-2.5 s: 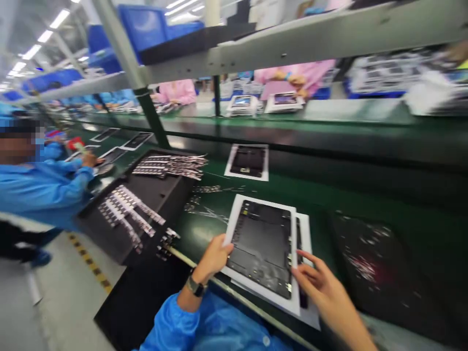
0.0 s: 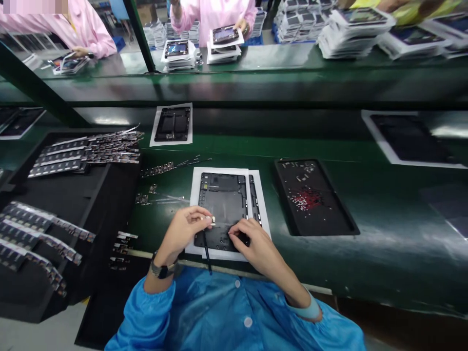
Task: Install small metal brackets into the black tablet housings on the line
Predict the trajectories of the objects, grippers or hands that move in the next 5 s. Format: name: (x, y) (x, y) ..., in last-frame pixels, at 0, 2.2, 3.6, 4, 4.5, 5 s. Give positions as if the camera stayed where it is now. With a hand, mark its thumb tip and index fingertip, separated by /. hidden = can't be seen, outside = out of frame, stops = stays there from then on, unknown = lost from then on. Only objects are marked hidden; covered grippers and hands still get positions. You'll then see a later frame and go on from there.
black flex cable with small board: (205, 239) (238, 216) (228, 200) (232, 208) (230, 214) (230, 214)
left hand: (212, 219)/(210, 215) (235, 196)/(235, 188) (233, 194)/(234, 195) (237, 202)/(236, 201) (236, 206)/(235, 201) (233, 206)/(232, 203)

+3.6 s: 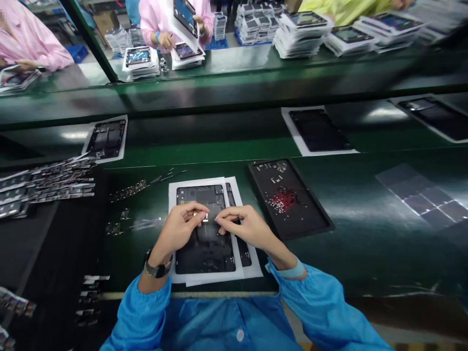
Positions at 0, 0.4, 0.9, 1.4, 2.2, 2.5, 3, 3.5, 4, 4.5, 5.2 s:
black flex cable with small board: (203, 220) (207, 229) (207, 235) (207, 234) (210, 235) (179, 234) (198, 223) (213, 230) (215, 232) (218, 234) (214, 231)
left hand: (207, 213)/(209, 213) (212, 221)/(212, 220) (212, 226)/(211, 219) (210, 225)/(208, 221) (215, 226)/(211, 224) (168, 209)/(164, 194) (190, 236)/(188, 231) (207, 247)/(205, 243) (210, 249)/(207, 246) (210, 252)/(208, 250) (192, 242)/(193, 246)
right hand: (216, 221)/(216, 224) (215, 228)/(215, 235) (215, 232)/(214, 238) (213, 231)/(213, 237) (213, 232)/(214, 235) (221, 236)/(224, 239) (219, 243)/(221, 247) (214, 251)/(213, 258) (214, 253)/(214, 260) (213, 256)/(214, 261) (219, 249)/(216, 246)

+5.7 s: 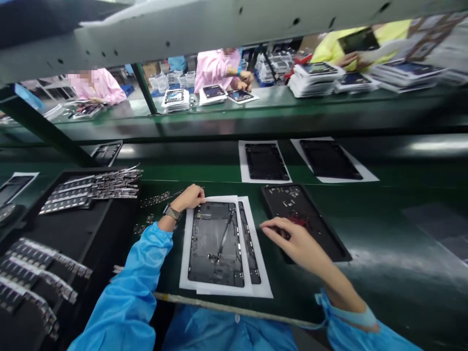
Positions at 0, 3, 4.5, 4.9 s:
black tablet housing on white sheet: (216, 243) (166, 159) stops
black tablet housing on white sheet: (265, 161) (206, 218) (211, 246) (211, 246)
black flex cable with small board: (223, 240) hidden (165, 215) (191, 227)
left hand: (205, 201)/(203, 202) (175, 214)/(195, 216) (163, 216)/(160, 212) unknown
right hand: (264, 229)/(259, 229) (232, 261)/(237, 248) (287, 211)/(283, 214) (277, 216)/(275, 219)

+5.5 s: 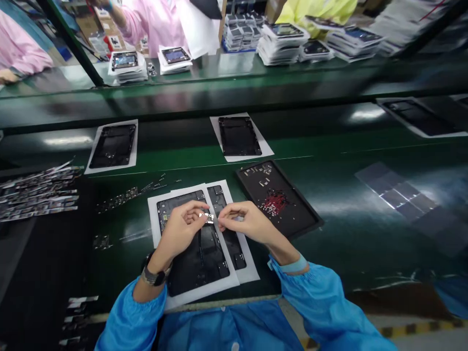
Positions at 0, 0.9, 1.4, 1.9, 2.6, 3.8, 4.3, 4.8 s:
black tablet housing on white sheet: (239, 136) (239, 136) (239, 136) (239, 136) (239, 136) (193, 139) (187, 140) (183, 141)
black flex cable with small board: (203, 237) (203, 248) (203, 247) (206, 246) (205, 245) (160, 171) (151, 180) (142, 177)
left hand: (212, 217)/(212, 212) (215, 220)/(216, 226) (213, 218)/(214, 218) (213, 216)/(216, 217) (214, 217)/(216, 217) (145, 191)/(140, 184) (142, 190)/(138, 187) (135, 190)/(132, 187)
right hand: (218, 221)/(218, 224) (219, 221)/(218, 226) (220, 222)/(219, 228) (220, 221)/(219, 227) (219, 222)/(218, 227) (214, 152)/(219, 150) unknown

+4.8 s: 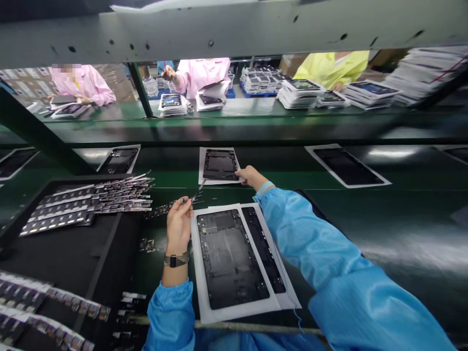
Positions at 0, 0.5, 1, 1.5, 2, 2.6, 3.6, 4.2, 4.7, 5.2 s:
black tablet housing on white sheet: (221, 165) (252, 242) (253, 251) (250, 246) (250, 246) (250, 246) (250, 246) (251, 251) (259, 252) (237, 173)
black flex cable with small board: (197, 191) (200, 187) (243, 207) (274, 245) (282, 252) (283, 251) (284, 254) (275, 250) stops
left hand: (192, 201)/(187, 199) (197, 205)/(191, 203) (241, 221)/(233, 216) (276, 259)/(265, 254) (283, 268)/(273, 263) (279, 271)/(273, 268) (278, 272)/(272, 269) (230, 208)/(227, 203) (236, 203)/(236, 205) (232, 147)/(227, 148)
right hand: (233, 166)/(235, 168) (279, 257)/(273, 260) (281, 274)/(279, 272) (280, 264)/(274, 267) (275, 272)/(274, 281) (275, 273)/(277, 284) (275, 271)/(274, 283) (280, 254)/(278, 249) (288, 256)/(283, 257) (298, 262)/(288, 263)

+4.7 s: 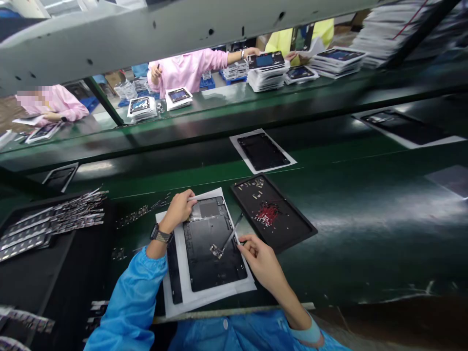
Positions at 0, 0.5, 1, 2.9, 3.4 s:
black tablet housing on white sheet: (213, 243) (196, 170) (185, 159) (164, 170) (164, 170)
left hand: (195, 200)/(196, 201) (189, 146)/(186, 148) (184, 139)/(184, 140) unknown
right hand: (237, 242)/(237, 243) (245, 246)/(240, 248) (243, 243)/(238, 244) (250, 214)/(250, 216) (214, 236)/(217, 240)

